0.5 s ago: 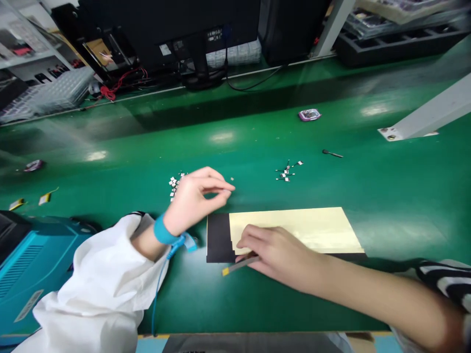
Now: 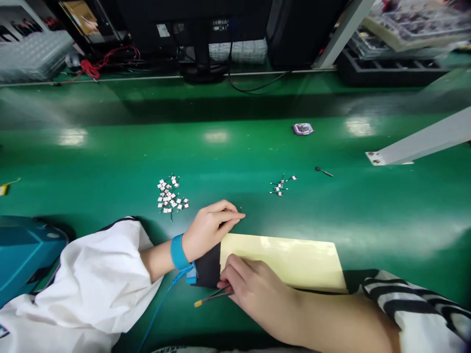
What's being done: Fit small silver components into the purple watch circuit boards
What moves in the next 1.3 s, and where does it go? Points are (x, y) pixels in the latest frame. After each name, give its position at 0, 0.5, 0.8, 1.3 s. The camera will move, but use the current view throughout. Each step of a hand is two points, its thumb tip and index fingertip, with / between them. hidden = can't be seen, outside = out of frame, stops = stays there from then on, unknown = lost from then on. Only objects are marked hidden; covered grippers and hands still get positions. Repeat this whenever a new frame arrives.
metal tweezers with yellow end: (212, 297) (268, 197) stops
left hand: (238, 219)/(248, 216) (231, 219)/(236, 205) (232, 222)/(236, 201) (234, 226)/(242, 210)
right hand: (229, 280)/(229, 285) (240, 217)/(243, 218) (235, 224)/(239, 225) (239, 225)/(250, 227)

